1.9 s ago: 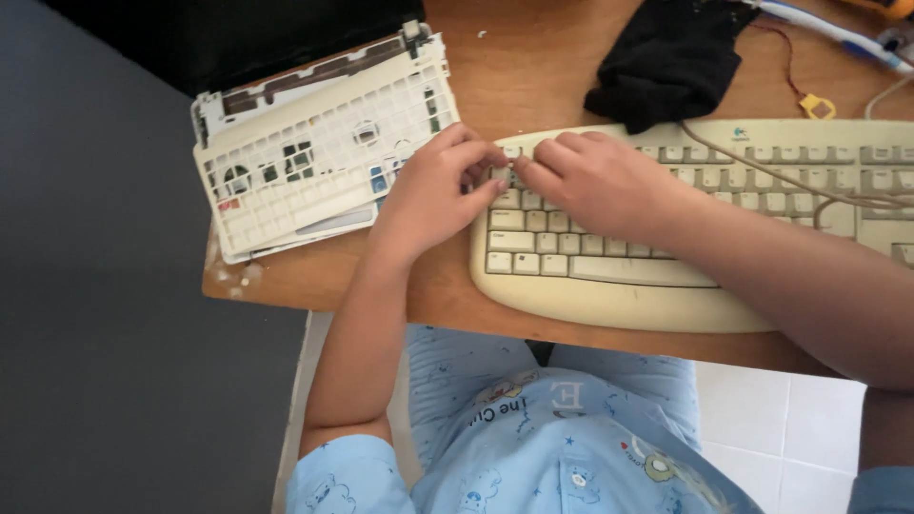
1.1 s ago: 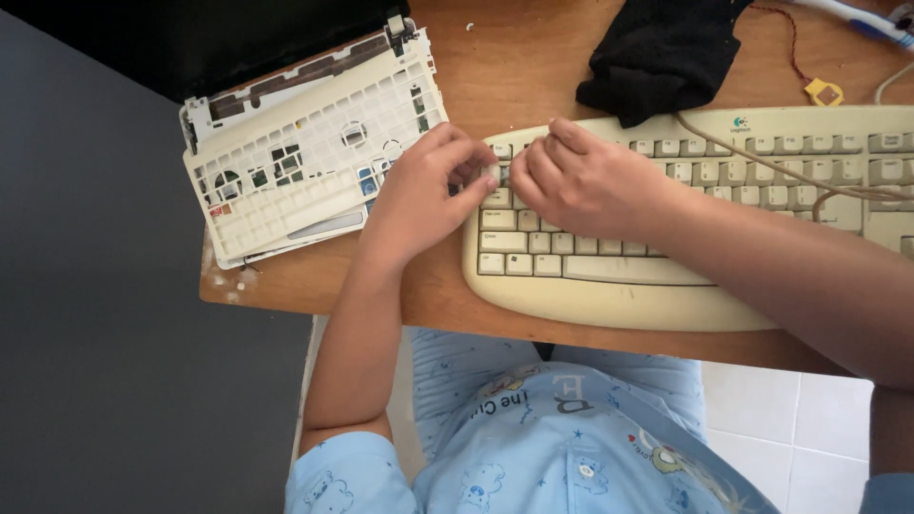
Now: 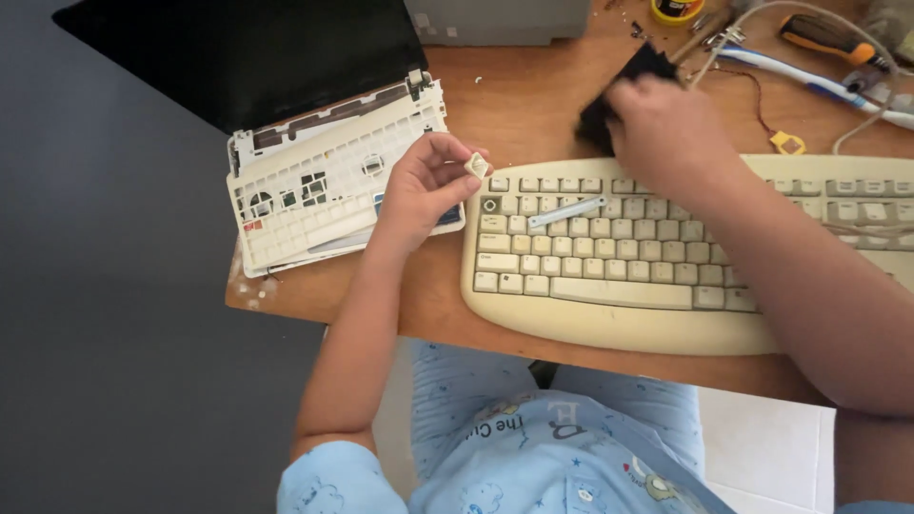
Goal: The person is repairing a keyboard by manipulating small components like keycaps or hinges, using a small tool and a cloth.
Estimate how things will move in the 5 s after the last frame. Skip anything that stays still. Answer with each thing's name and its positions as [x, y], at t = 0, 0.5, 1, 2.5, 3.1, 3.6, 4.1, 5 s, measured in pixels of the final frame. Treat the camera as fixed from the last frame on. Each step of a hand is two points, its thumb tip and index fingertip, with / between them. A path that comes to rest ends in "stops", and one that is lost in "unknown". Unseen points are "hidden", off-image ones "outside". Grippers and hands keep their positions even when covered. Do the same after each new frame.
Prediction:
black cloth: [623, 94] [590, 126] [562, 145] [580, 123] [607, 93] [587, 113] [587, 115] [583, 119]
beige keycap: [477, 166] hidden hidden [546, 143] [536, 132] [486, 199] stops
left hand: [480, 180]/[463, 165] [577, 165]/[573, 127] [548, 171]/[521, 89] [549, 161]/[526, 99] [538, 147]/[541, 120] [484, 207]/[489, 188] [484, 202]/[489, 195] [483, 201]/[484, 203]
right hand: [608, 120]/[618, 100] [600, 96]/[596, 87] [547, 146]/[554, 106] [571, 122]/[572, 97] [636, 49]/[647, 33] [620, 61]/[627, 46] [614, 64]/[616, 61] [604, 76]/[607, 62]

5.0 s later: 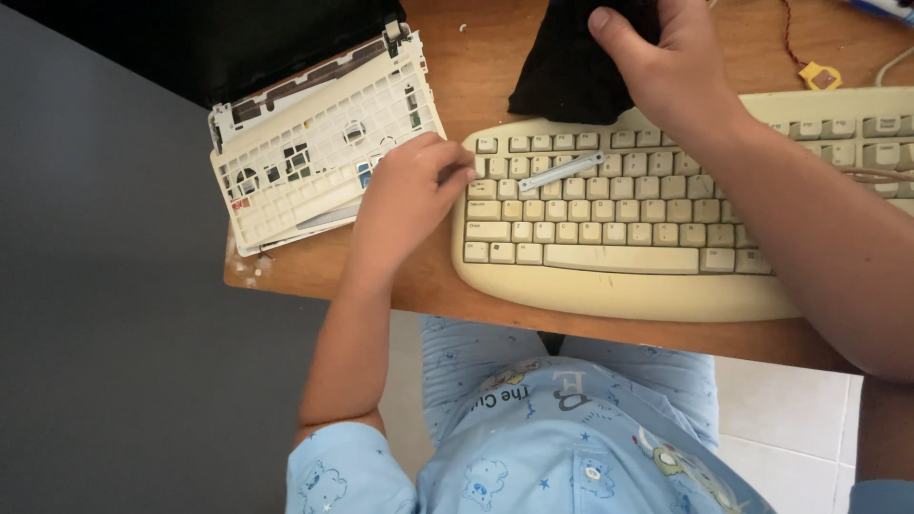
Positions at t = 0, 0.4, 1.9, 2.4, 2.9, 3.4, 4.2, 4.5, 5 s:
black cloth: [574, 69] [575, 70] [568, 73] [567, 73] [565, 75] [574, 67] [643, 37] stops
flat metal pry tool: [560, 171] [560, 171] [560, 171] [560, 171] [560, 171] [560, 171] [550, 172] [556, 129] [519, 122]
left hand: [469, 169]/[472, 171] [466, 171]/[464, 171] [471, 169]/[465, 179] [476, 173]/[466, 186] [518, 215]/[473, 151] [529, 218]/[478, 159] [489, 157]/[491, 132] [483, 135]/[491, 108] [483, 153]/[483, 141]
right hand: [598, 14]/outside [597, 17]/outside [588, 26]/[589, 12] [583, 33]/[584, 25] [576, 39]/[581, 37] [609, 12]/outside [558, 176]/[554, 169] [555, 140]/[548, 142] [505, 131]/[503, 133]

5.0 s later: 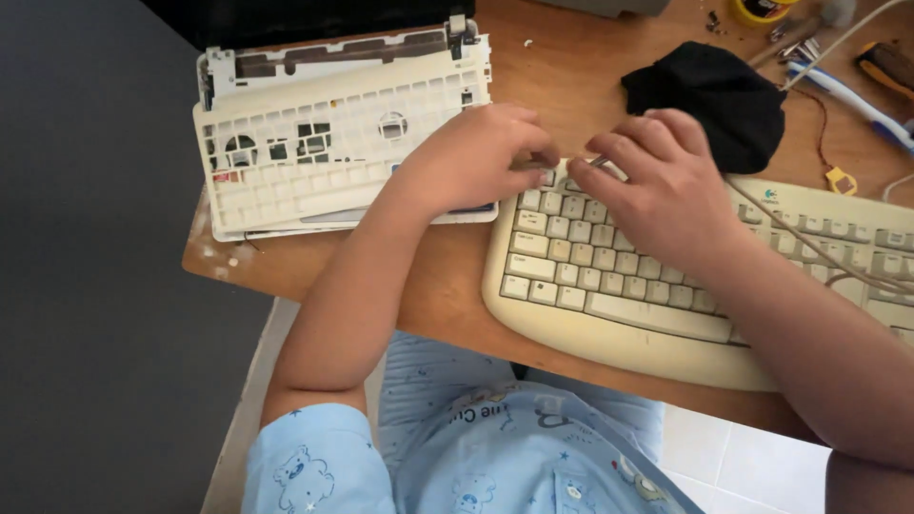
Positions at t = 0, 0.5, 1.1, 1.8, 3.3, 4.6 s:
black cloth: [711, 103] [711, 103] [711, 103] [711, 103] [711, 103] [615, 136]
flat metal pry tool: [596, 163] hidden hidden [563, 178] [571, 158] [687, 219]
beige keycap: [547, 177] [547, 176] [546, 176] [547, 176] [543, 157] [614, 168]
left hand: [543, 183]/[543, 170] [540, 179]/[538, 174] [536, 172]/[538, 175] [540, 184]/[533, 171] [547, 164]/[549, 153] [610, 181]/[610, 106]
right hand: [584, 170]/[576, 170] [570, 171]/[564, 173] [565, 182]/[553, 177] [598, 175]/[588, 178] [594, 168]/[593, 162] [661, 116]/[669, 94]

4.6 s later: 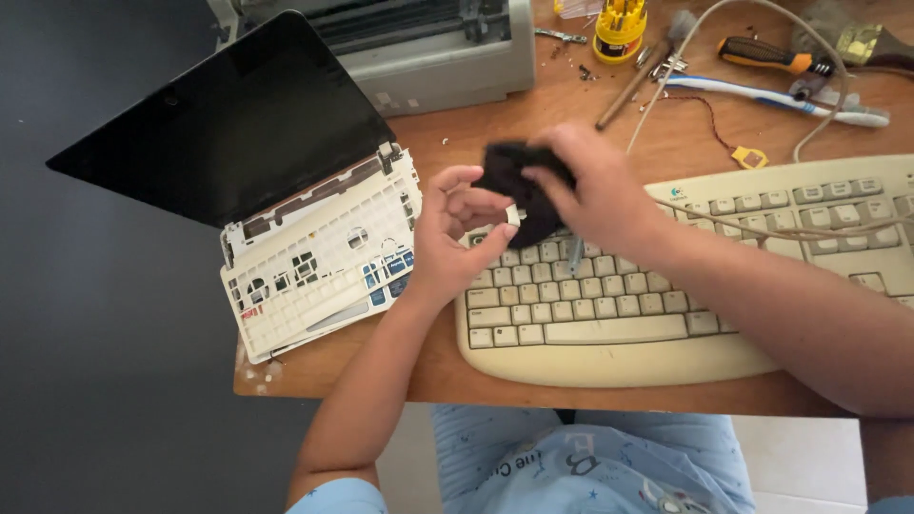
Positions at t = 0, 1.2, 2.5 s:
black cloth: [523, 186] [537, 151] [527, 155]
beige keycap: [511, 216] [476, 235] [482, 232]
left hand: [511, 226]/[480, 176] [472, 235]/[476, 230] [465, 230]/[465, 244]
right hand: [535, 165]/[533, 147] [556, 131]/[553, 113] [549, 142]/[545, 123]

